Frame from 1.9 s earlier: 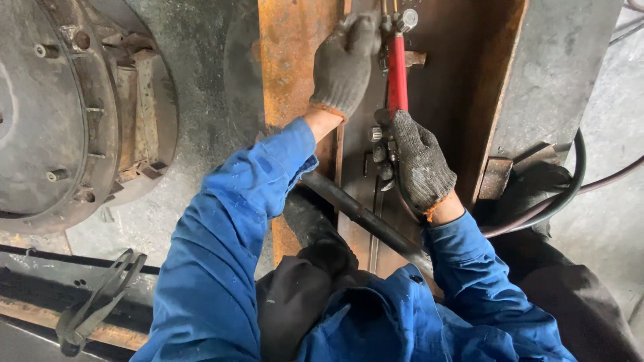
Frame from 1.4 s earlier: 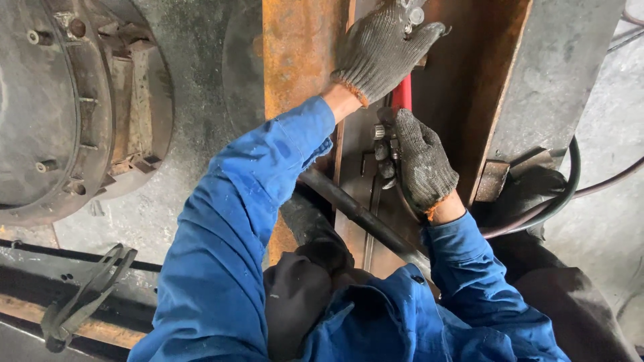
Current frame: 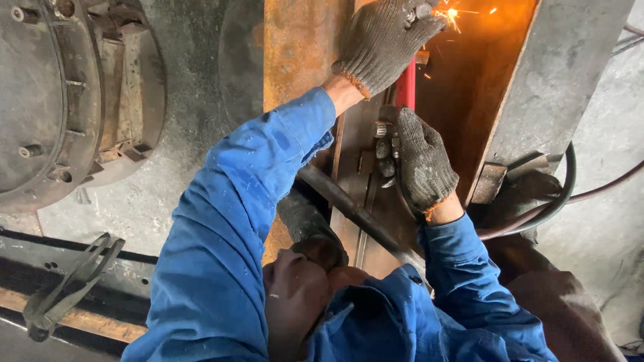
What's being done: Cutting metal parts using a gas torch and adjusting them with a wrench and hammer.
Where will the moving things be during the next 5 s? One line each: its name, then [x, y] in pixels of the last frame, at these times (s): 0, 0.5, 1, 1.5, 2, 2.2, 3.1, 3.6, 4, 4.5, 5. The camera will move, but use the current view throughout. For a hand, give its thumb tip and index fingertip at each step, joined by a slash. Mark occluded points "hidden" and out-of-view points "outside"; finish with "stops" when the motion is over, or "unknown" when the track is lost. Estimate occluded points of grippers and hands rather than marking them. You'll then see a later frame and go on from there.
left hand: [441, 20]/[434, 24] [442, 24]/[422, 34] [443, 26]/[417, 36] [442, 26]/[420, 34] [444, 27]/[423, 31] [442, 29]/[421, 34] [442, 34]/[417, 49] [443, 34]/[415, 44] [442, 38]/[436, 22] [442, 40]/[436, 16] [443, 41]/[430, 19]
right hand: [405, 112]/[380, 120] [405, 115]/[380, 119] [404, 116]/[379, 119] [404, 117]/[380, 121] [405, 119]/[381, 121] [404, 118]/[380, 121] [402, 124]/[378, 126] [403, 126]/[379, 126] stops

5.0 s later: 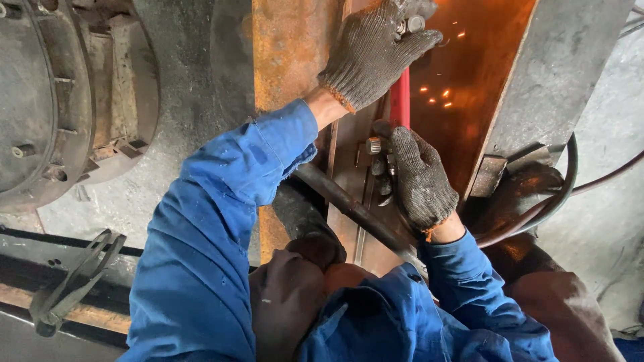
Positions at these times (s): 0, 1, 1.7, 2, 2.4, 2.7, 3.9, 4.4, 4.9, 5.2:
left hand: [438, 35]/[424, 11] [436, 46]/outside [424, 60]/[431, 20] [424, 59]/[434, 15] [436, 45]/outside [438, 50]/[437, 5] [398, 44]/[410, 17] [391, 51]/[404, 22] [434, 72]/[438, 34] [438, 72]/[440, 31]
right hand: [397, 130]/[373, 129] [388, 134]/[388, 121] [404, 133]/[405, 116] [400, 137]/[401, 118] [404, 142]/[386, 142] [409, 141]/[387, 146] [413, 135]/[379, 154] [388, 146]/[367, 151] [400, 163]/[381, 171] [405, 163]/[386, 172]

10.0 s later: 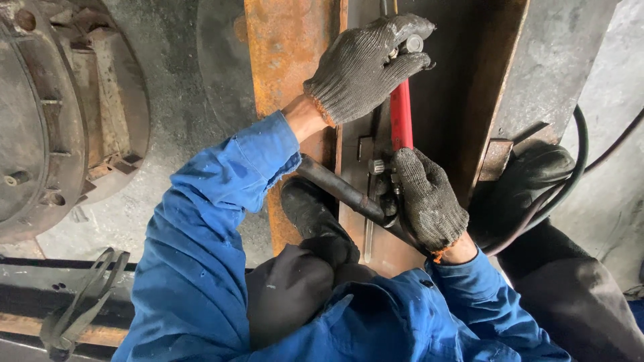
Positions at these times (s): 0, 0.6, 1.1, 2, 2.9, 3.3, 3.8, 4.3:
left hand: [422, 62]/[426, 26] [422, 66]/[421, 32] [425, 69]/[423, 33] [423, 69]/[420, 35] [424, 73]/[421, 36] [423, 74]/[420, 37] [426, 77]/[425, 37] [427, 80]/[423, 42]

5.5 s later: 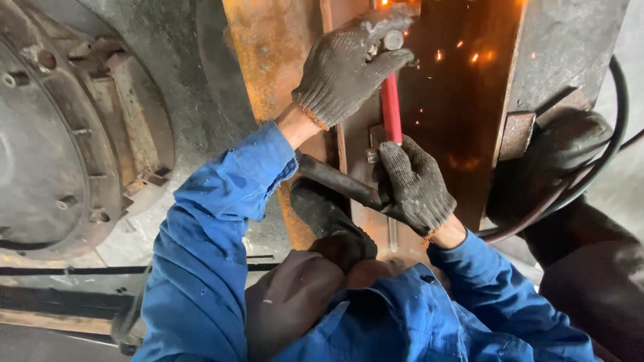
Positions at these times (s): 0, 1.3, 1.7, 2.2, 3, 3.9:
left hand: [407, 57]/[404, 16] [383, 9]/[365, 22] [376, 20]/[367, 32] [374, 18]/[364, 28] [378, 13]/[362, 28] [379, 14]/[365, 25]
right hand: [384, 149]/[374, 155] [378, 96]/[367, 113] [378, 96]/[364, 102] [375, 96]/[363, 108] stops

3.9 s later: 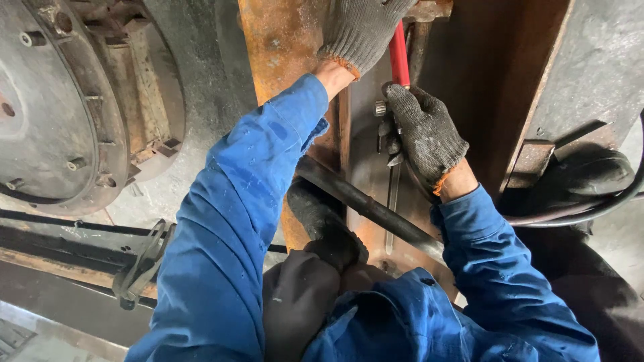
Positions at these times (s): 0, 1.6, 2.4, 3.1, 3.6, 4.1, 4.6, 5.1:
left hand: [407, 2]/[390, 13] [399, 5]/[392, 12] stops

